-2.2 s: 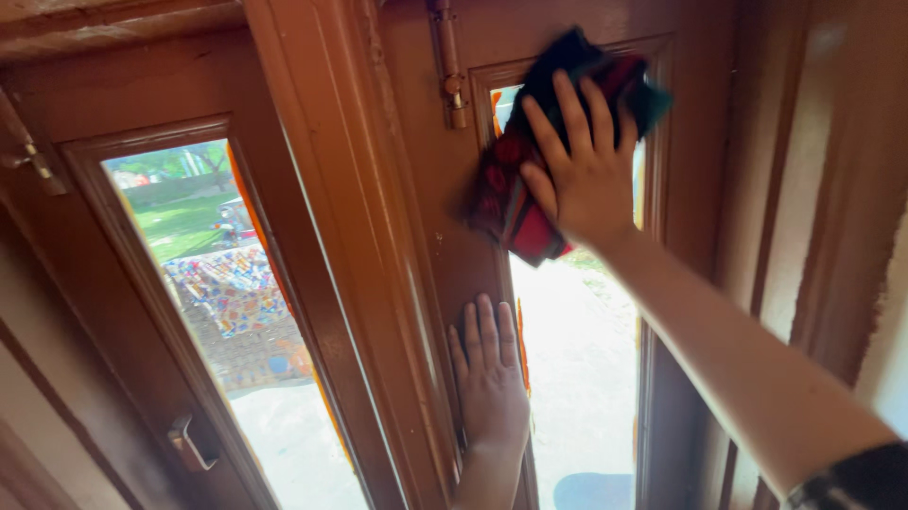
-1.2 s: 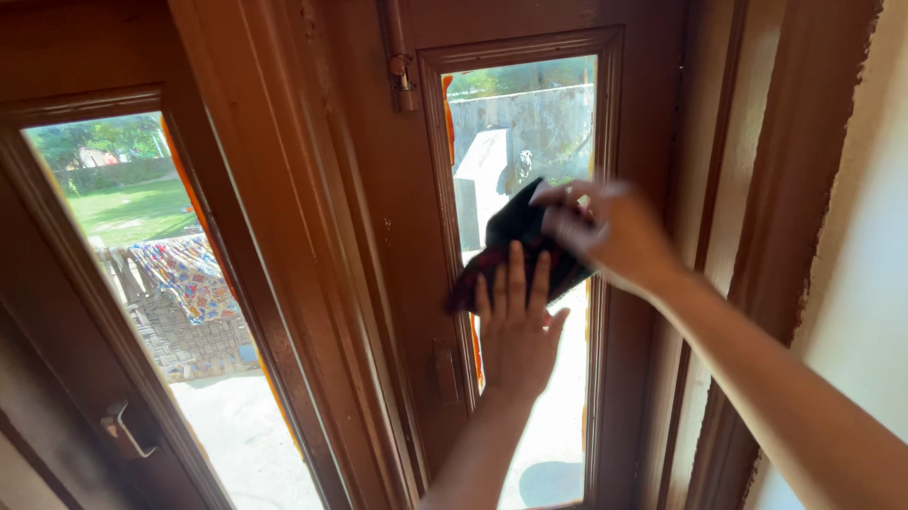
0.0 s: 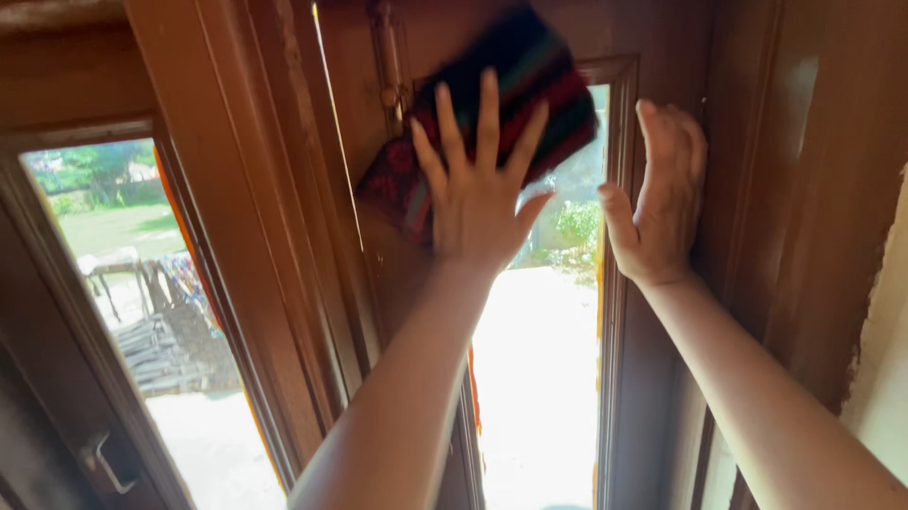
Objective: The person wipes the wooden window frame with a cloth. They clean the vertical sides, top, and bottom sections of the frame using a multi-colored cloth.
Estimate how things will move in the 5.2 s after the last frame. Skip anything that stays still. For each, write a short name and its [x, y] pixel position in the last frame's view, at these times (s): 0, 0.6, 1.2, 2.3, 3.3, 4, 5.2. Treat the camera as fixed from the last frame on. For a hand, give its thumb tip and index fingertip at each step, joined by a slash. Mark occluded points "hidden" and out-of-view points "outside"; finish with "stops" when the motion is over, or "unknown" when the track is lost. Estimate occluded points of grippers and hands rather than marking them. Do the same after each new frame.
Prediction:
dark multi-colored cloth: [482, 125] [563, 368] [511, 180] [526, 235] [546, 159] [497, 110] [541, 321]
left hand: [560, 200]/[554, 124] [584, 412]/[609, 360] [557, 253]/[578, 183] [576, 288]/[583, 226] [595, 229]/[605, 156] [568, 182]/[563, 99] [594, 349]/[593, 300]
right hand: [603, 188]/[645, 106] [608, 168]/[634, 104] [606, 180]/[624, 120] [603, 197]/[624, 140] [603, 229]/[653, 157] [601, 228]/[618, 167] [600, 250]/[610, 192]

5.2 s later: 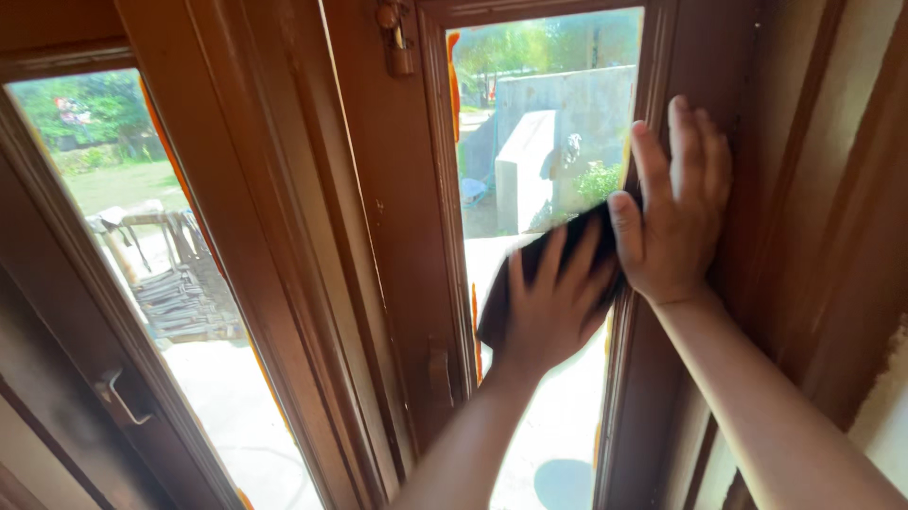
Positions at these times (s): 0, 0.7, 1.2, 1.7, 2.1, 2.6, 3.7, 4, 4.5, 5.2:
dark multi-colored cloth: [553, 276] [524, 122] [557, 367] [521, 247] [587, 247] [539, 356] [527, 348] [514, 216] [495, 305] [513, 283]
left hand: [609, 307]/[612, 254] [590, 159]/[577, 86] [596, 404]/[596, 365] [567, 279]/[549, 229] [611, 287]/[619, 245] [551, 386]/[577, 362] [554, 393]/[566, 350] [565, 280]/[558, 206] [466, 361]/[459, 298] [459, 451]/[418, 393]
right hand: [621, 195]/[638, 127] [613, 213]/[627, 154] [590, 259]/[612, 204] [601, 271]/[609, 226] [591, 296]/[631, 237] [596, 279]/[606, 230] [609, 284]/[607, 240] [604, 284]/[611, 244] [456, 366]/[460, 302] [465, 309]/[477, 267]

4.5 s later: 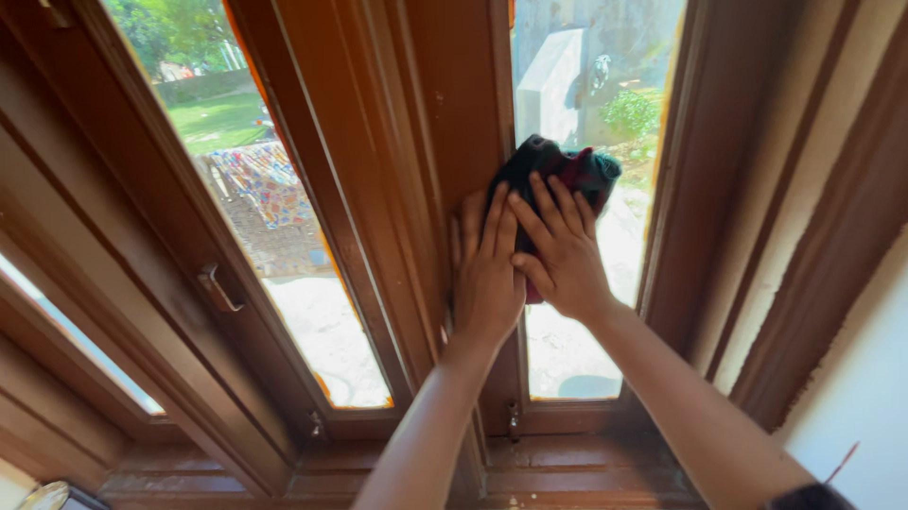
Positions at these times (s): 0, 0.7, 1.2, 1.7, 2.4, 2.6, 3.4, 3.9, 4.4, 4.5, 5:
dark multi-colored cloth: [550, 198] [562, 187] [564, 323] [572, 230] [535, 403] [566, 409] [571, 411] [584, 411] [549, 411] [574, 409] [588, 315]
left hand: [521, 254]/[516, 194] [511, 338]/[474, 291] [515, 382]/[492, 334] [509, 432]/[498, 389] [493, 429]/[492, 399] [490, 431]/[490, 398] [490, 431]/[489, 396] [497, 442]/[491, 395] [501, 457]/[490, 401] [500, 453]/[490, 402] [504, 433]/[506, 390]
right hand: [516, 252]/[519, 196] [515, 215]/[527, 173] [540, 340]/[529, 305] [525, 249]/[535, 217] [514, 422]/[518, 393] [556, 409]/[555, 387] [561, 412]/[570, 387] [576, 422]/[580, 385] [530, 430]/[540, 393] [547, 423]/[561, 387] [542, 331]/[566, 300]

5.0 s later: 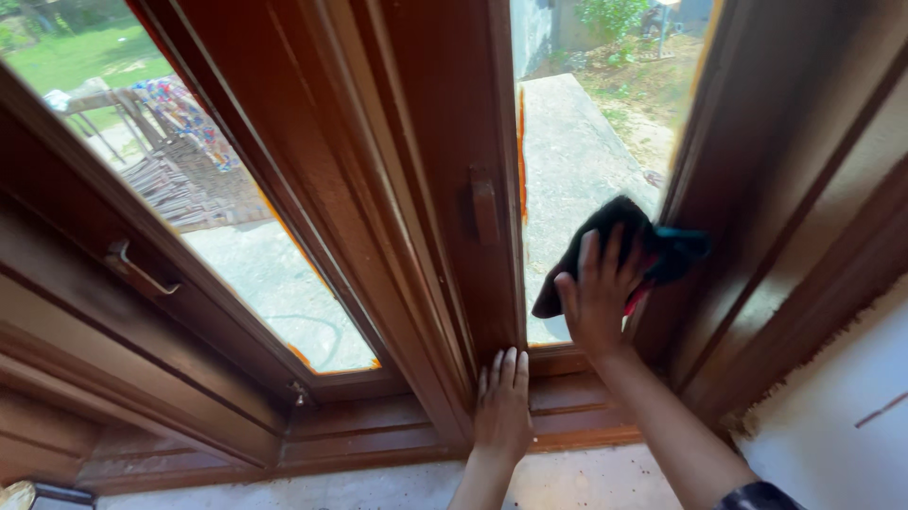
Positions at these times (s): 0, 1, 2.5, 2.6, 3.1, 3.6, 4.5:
dark multi-colored cloth: [617, 258] [563, 205] [582, 150] [583, 104] [603, 370] [594, 220] [589, 181]
left hand: [521, 402]/[518, 353] [513, 278]/[508, 230] [511, 290]/[499, 223] [508, 291]/[499, 225] [511, 299]/[510, 237] [508, 298]/[501, 238] [521, 201]/[504, 119]
right hand: [559, 283]/[588, 242] [529, 254]/[522, 199] [535, 190]/[536, 133] [525, 156]/[526, 95] [578, 381]/[568, 341] [542, 251]/[552, 200] [529, 219]/[529, 168]

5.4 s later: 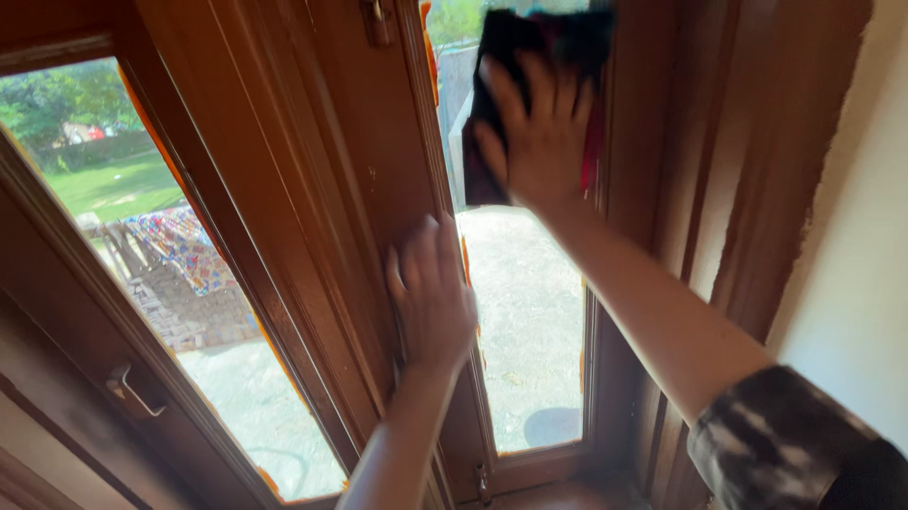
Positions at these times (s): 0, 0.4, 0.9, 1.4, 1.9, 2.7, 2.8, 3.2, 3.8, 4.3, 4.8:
dark multi-colored cloth: [536, 99] [530, 297] [523, 28] [561, 64] outside [618, 118] [611, 150] [531, 320] [501, 37] [525, 295] [526, 213]
left hand: [452, 278]/[444, 216] [421, 136]/[414, 39] [392, 158]/[380, 58] [393, 170]/[382, 58] [408, 181]/[387, 101] [426, 213]/[400, 134] [428, 221]/[402, 143] [451, 284]/[441, 212] [433, 158]/[396, 73] [441, 194]/[413, 132] [447, 186]/[416, 132]
right hand: [477, 135]/[491, 72] [520, 311]/[486, 285] [458, 81]/outside [522, 110]/[506, 50] [375, 29]/outside [553, 145]/[569, 85] [540, 195]/[549, 141] [505, 343]/[479, 324] [447, 83]/[446, 3] [512, 321]/[480, 300] [510, 251]/[477, 232]

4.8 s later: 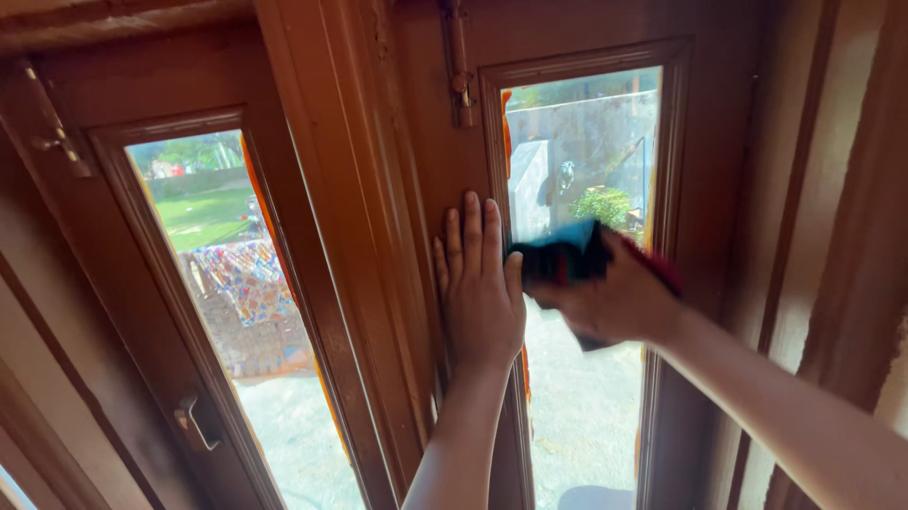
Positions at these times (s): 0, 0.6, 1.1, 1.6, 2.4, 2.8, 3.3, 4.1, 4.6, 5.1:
dark multi-colored cloth: [585, 280] [672, 144] [542, 207] [587, 310] [645, 222] [609, 242] [562, 234] [574, 249] [561, 354] [577, 322]
left hand: [514, 254]/[488, 202] [527, 298]/[480, 203] [497, 310]/[481, 210] [491, 302]/[489, 213] [536, 309]/[494, 242] [520, 319]/[492, 274] [503, 349]/[495, 292] [497, 390]/[497, 331] [505, 387]/[496, 334] [511, 395]/[499, 332]
right hand: [566, 317]/[533, 295] [592, 176]/[613, 113] [502, 247]/[504, 190] [561, 351]/[529, 326] [583, 256]/[595, 196] [566, 277]/[557, 223] [513, 271]/[512, 214] [539, 288]/[518, 243] [525, 385]/[521, 334] [554, 358]/[530, 320]

